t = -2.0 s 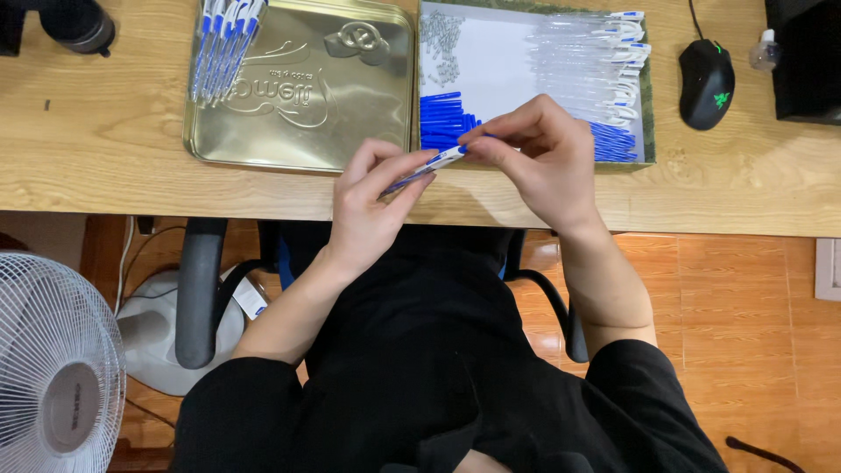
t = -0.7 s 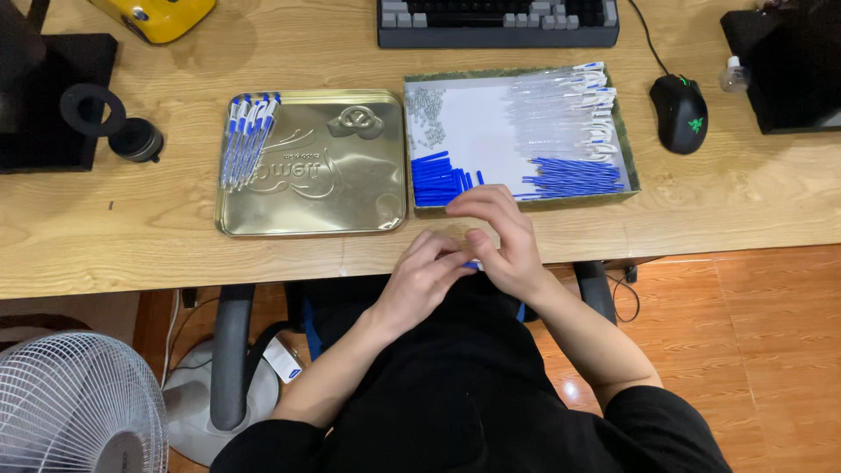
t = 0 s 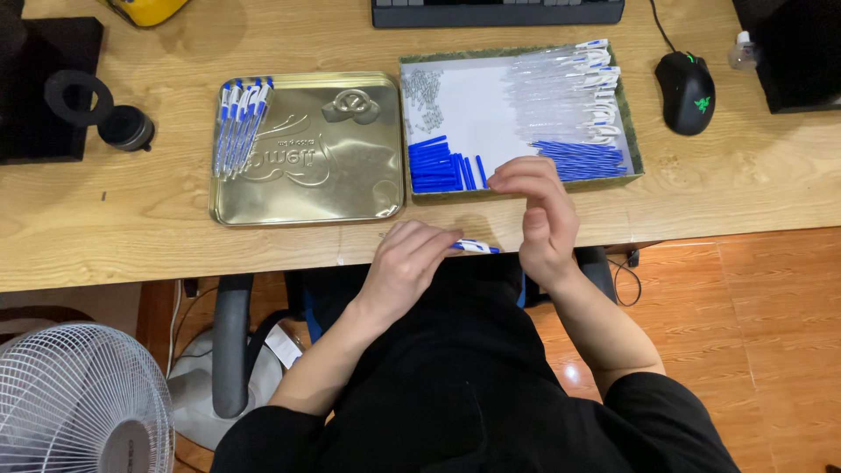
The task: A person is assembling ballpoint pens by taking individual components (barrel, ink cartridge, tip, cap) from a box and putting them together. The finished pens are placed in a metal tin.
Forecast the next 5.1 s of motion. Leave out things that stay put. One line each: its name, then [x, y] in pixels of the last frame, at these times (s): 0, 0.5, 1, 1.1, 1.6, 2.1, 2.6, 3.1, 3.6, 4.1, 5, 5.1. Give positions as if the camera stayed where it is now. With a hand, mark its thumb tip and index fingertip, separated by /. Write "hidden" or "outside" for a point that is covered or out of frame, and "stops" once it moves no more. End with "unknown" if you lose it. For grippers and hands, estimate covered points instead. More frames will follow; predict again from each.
blue and white ballpoint pen: [449, 244] [446, 242] [450, 242] [449, 252] [441, 256] [381, 206] [279, 115] [261, 108] [254, 128] stops
clear pen barrel with white clip: hidden hidden hidden hidden hidden hidden hidden hidden hidden [550, 75] [373, 144] [362, 147]
left hand: [456, 246]/[461, 237] [451, 243]/[459, 232] [456, 246]/[461, 233] [471, 256]/[479, 242] [469, 258]/[474, 243] [402, 209]/[403, 171] [300, 111]/[271, 123] [282, 103]/[248, 105] [303, 146]/[296, 165] [330, 165]/[321, 187] [364, 192]/[352, 168] [349, 186]/[337, 164]
right hand: [539, 212]/[494, 188] [541, 217]/[496, 195] [546, 216]/[499, 200] [486, 248]/[458, 216] [493, 242]/[464, 213] [566, 206]/[528, 187] [519, 192]/[505, 188] [501, 161]/[489, 165] [575, 92]/[567, 82] [559, 88]/[550, 65] [481, 144]/[478, 143] [480, 144]/[480, 142]

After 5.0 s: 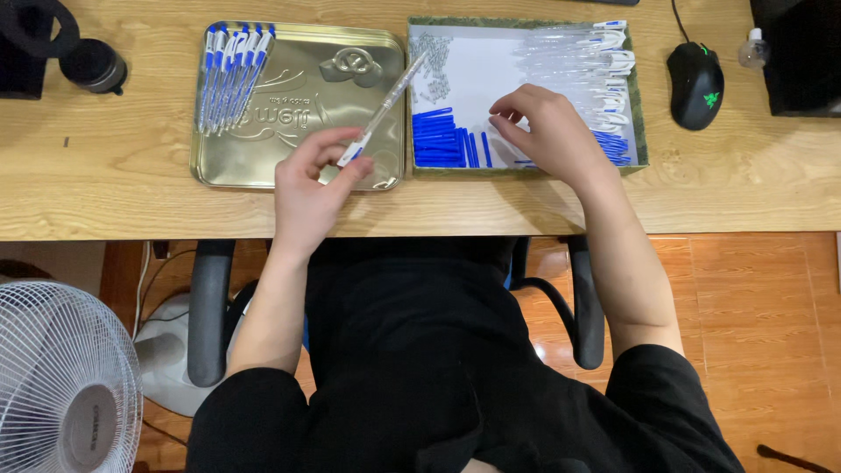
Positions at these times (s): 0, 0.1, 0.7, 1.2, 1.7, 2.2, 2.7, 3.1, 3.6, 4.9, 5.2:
clear pen barrel with white clip: [384, 109] [372, 111] [339, 157] [345, 160] [354, 169] [423, 211] [416, 212] [409, 208] [411, 204] [409, 223] [414, 219]
small metal pen spring: hidden hidden hidden hidden [489, 58] [421, 186] [421, 197] hidden hidden hidden hidden
left hand: [370, 161]/[359, 134] [354, 153]/[344, 128] [329, 148]/[328, 133] [339, 151]/[343, 136] [350, 159]/[351, 146] [431, 222]/[428, 202] [426, 221]/[422, 204] [419, 217]/[414, 200] [419, 213]/[414, 198] [421, 209]/[423, 164] [427, 209]/[428, 163]
right hand: [495, 120]/[492, 119] [493, 120]/[492, 118] [467, 56]/[456, 53] [473, 45]/[472, 48] [510, 54]/[502, 58] [426, 185]/[422, 181] [423, 201]/[419, 198] [514, 131]/[508, 123] [591, 149]/[590, 150] [570, 110]/[581, 42] [558, 102]/[591, 30]

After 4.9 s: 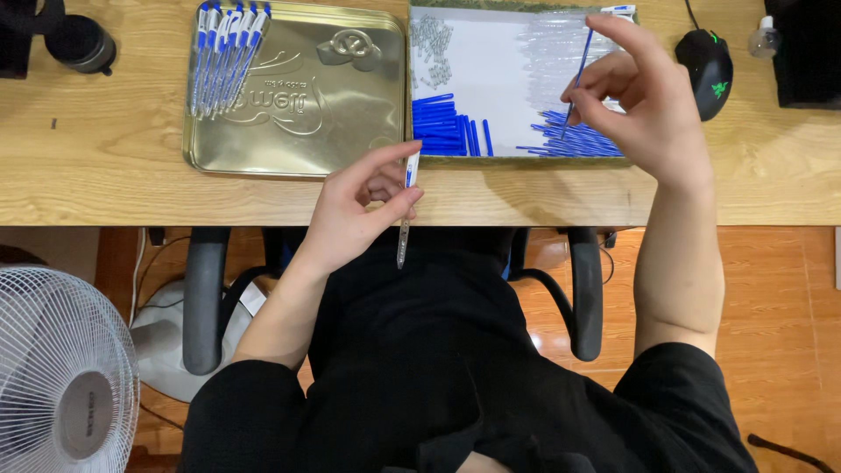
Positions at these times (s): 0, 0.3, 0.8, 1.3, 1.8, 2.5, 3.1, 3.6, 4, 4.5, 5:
clear pen barrel with white clip: [406, 210] [411, 206] [433, 223] [433, 226] [430, 221] [425, 212] [429, 215] [442, 211] [435, 213] stops
thin blue ink cartridge: [578, 79] [570, 77] [488, 135] [495, 132] [447, 176] [424, 217] [427, 220] [440, 216] [432, 218] [431, 219] hidden
blue plastic pen cap tube: hidden hidden hidden hidden hidden [480, 139] [517, 96] [481, 140] [470, 147] [464, 150] [464, 153]
left hand: [418, 196]/[421, 149] [424, 196]/[426, 148] [446, 218]/[455, 178] [448, 223]/[455, 180] [447, 211]/[447, 165] [440, 204]/[439, 155] [440, 205]/[447, 165] [458, 210]/[459, 162] [451, 208]/[454, 162] stops
right hand: [574, 96]/[589, 22] [562, 86]/[600, 9] [480, 141]/[521, 79] [491, 132]/[538, 71] [450, 173]/[449, 136] [484, 139]/[481, 123] [515, 77]/[517, 66] [484, 121]/[499, 109] [480, 127]/[482, 116] [472, 134]/[469, 122] [474, 138]/[474, 118]

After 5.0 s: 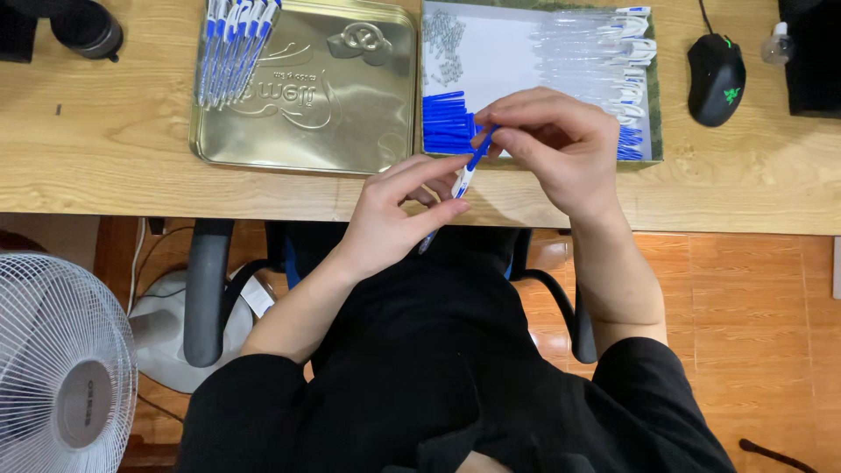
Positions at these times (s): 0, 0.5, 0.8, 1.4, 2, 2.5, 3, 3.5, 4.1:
clear pen barrel with white clip: [445, 210] [445, 211] [450, 207] [443, 194] [432, 195] [399, 171] [400, 178] [388, 170] [376, 170]
thin blue ink cartridge: hidden hidden hidden hidden [429, 203] [401, 179] [403, 185] [392, 178] [380, 178]
blue plastic pen cap tube: [481, 150] [477, 157] [477, 169] [459, 169] [444, 154] [381, 115] [368, 129] [350, 110] [348, 109]
left hand: [466, 205]/[465, 156] [467, 206]/[467, 160] [466, 202]/[472, 166] [458, 195]/[458, 164] [443, 186]/[443, 150] [400, 152]/[368, 93] [387, 153]/[370, 126] [373, 138]/[313, 82] [366, 136]/[348, 92]
right hand: [492, 135]/[492, 115] [481, 148]/[486, 125] [478, 166]/[477, 150] [471, 167]/[462, 160] [562, 118]/[557, 98] [694, 76]/[734, 43] [703, 77]/[735, 48] [697, 75]/[728, 43] [709, 65]/[751, 38]

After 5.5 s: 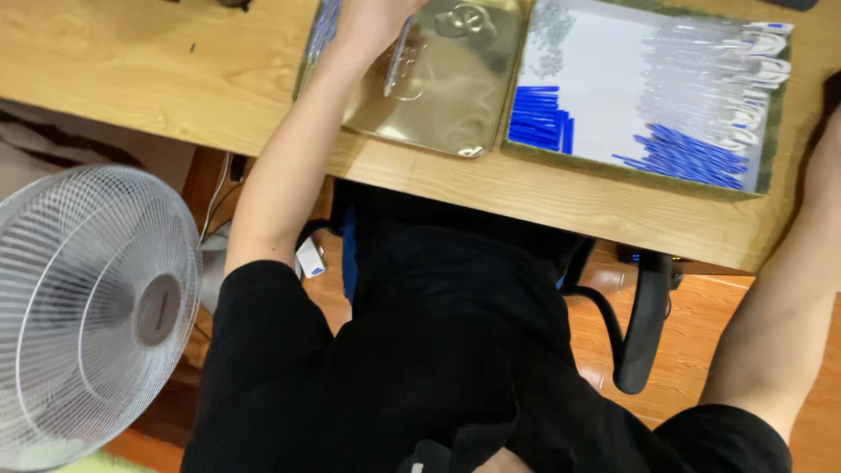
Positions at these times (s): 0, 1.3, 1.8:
clear pen barrel with white clip: [399, 50] [385, 29] [385, 29]
thin blue ink cartridge: [398, 55] [381, 35] [381, 35]
left hand: [404, 4]/outside [468, 108]/[462, 110] [468, 110]/[462, 115]
right hand: outside/[828, 69] [805, 89]/[799, 88] [703, 119]/[708, 120]

